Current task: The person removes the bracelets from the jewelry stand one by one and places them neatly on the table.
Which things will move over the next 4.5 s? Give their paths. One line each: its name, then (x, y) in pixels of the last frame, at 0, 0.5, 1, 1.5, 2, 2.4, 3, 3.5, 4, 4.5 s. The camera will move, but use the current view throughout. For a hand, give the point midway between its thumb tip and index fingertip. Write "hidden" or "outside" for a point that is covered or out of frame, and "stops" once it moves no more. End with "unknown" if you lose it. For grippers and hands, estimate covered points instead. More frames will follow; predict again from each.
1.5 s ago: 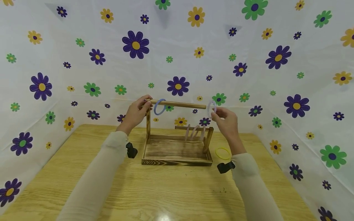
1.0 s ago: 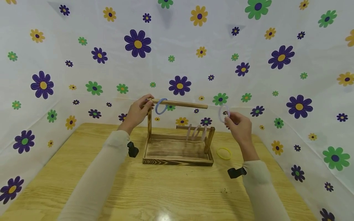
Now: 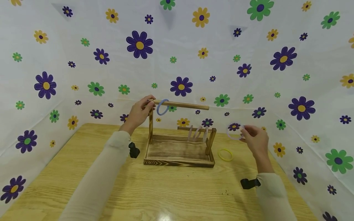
pale lavender bracelet: (236, 132) (241, 138) (244, 145) (244, 148) (243, 149) (243, 150) (244, 153) (245, 155) stops
right hand: (241, 127) (246, 134) (249, 140) (249, 144) (249, 145) (248, 145) (249, 148) (250, 150) stops

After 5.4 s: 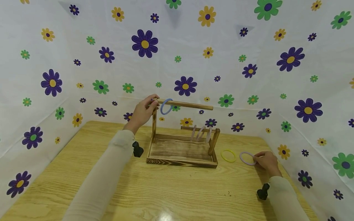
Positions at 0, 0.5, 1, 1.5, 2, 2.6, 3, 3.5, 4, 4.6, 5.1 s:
right hand: (253, 156) (256, 154) (251, 138) (231, 123) (206, 117) (178, 116) (171, 114) (167, 112) (165, 113) (168, 113) (173, 113)

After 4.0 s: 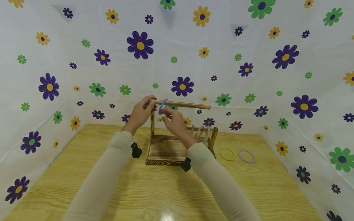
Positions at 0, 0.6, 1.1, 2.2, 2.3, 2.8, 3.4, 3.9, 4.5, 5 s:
blue bracelet: (163, 107) (165, 107) (170, 108) (179, 109) (180, 108) (184, 109) (189, 109) (193, 110) (195, 110) (198, 111)
right hand: (162, 114) (165, 114) (170, 113) (179, 113) (180, 113) (184, 113) (189, 112) (193, 113) (195, 113) (198, 113)

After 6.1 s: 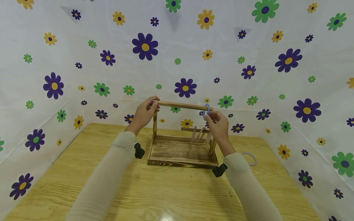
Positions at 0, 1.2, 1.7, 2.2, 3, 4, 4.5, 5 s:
blue bracelet: (207, 112) (212, 113) (214, 113) (217, 113) (220, 114) (227, 121) (231, 126) (236, 132)
right hand: (207, 114) (212, 115) (214, 115) (217, 115) (220, 117) (227, 122) (232, 127) (237, 132)

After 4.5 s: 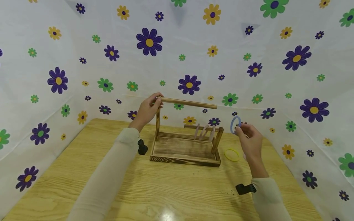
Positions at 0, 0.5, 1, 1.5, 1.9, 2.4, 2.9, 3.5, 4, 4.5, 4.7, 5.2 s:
blue bracelet: (236, 125) (240, 131) (246, 136) (249, 140) (251, 147) (254, 156) (256, 162) (258, 164) (258, 166) (260, 169) stops
right hand: (236, 126) (241, 131) (249, 136) (252, 139) (255, 142) (257, 150) (260, 154) (261, 156) (261, 158) (262, 160) stops

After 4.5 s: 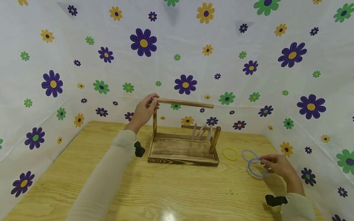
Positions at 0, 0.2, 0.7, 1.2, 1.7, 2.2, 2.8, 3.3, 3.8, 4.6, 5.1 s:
right hand: (260, 158) (260, 158) (260, 160) (261, 160) (259, 160) (258, 161) (258, 162) (258, 164) stops

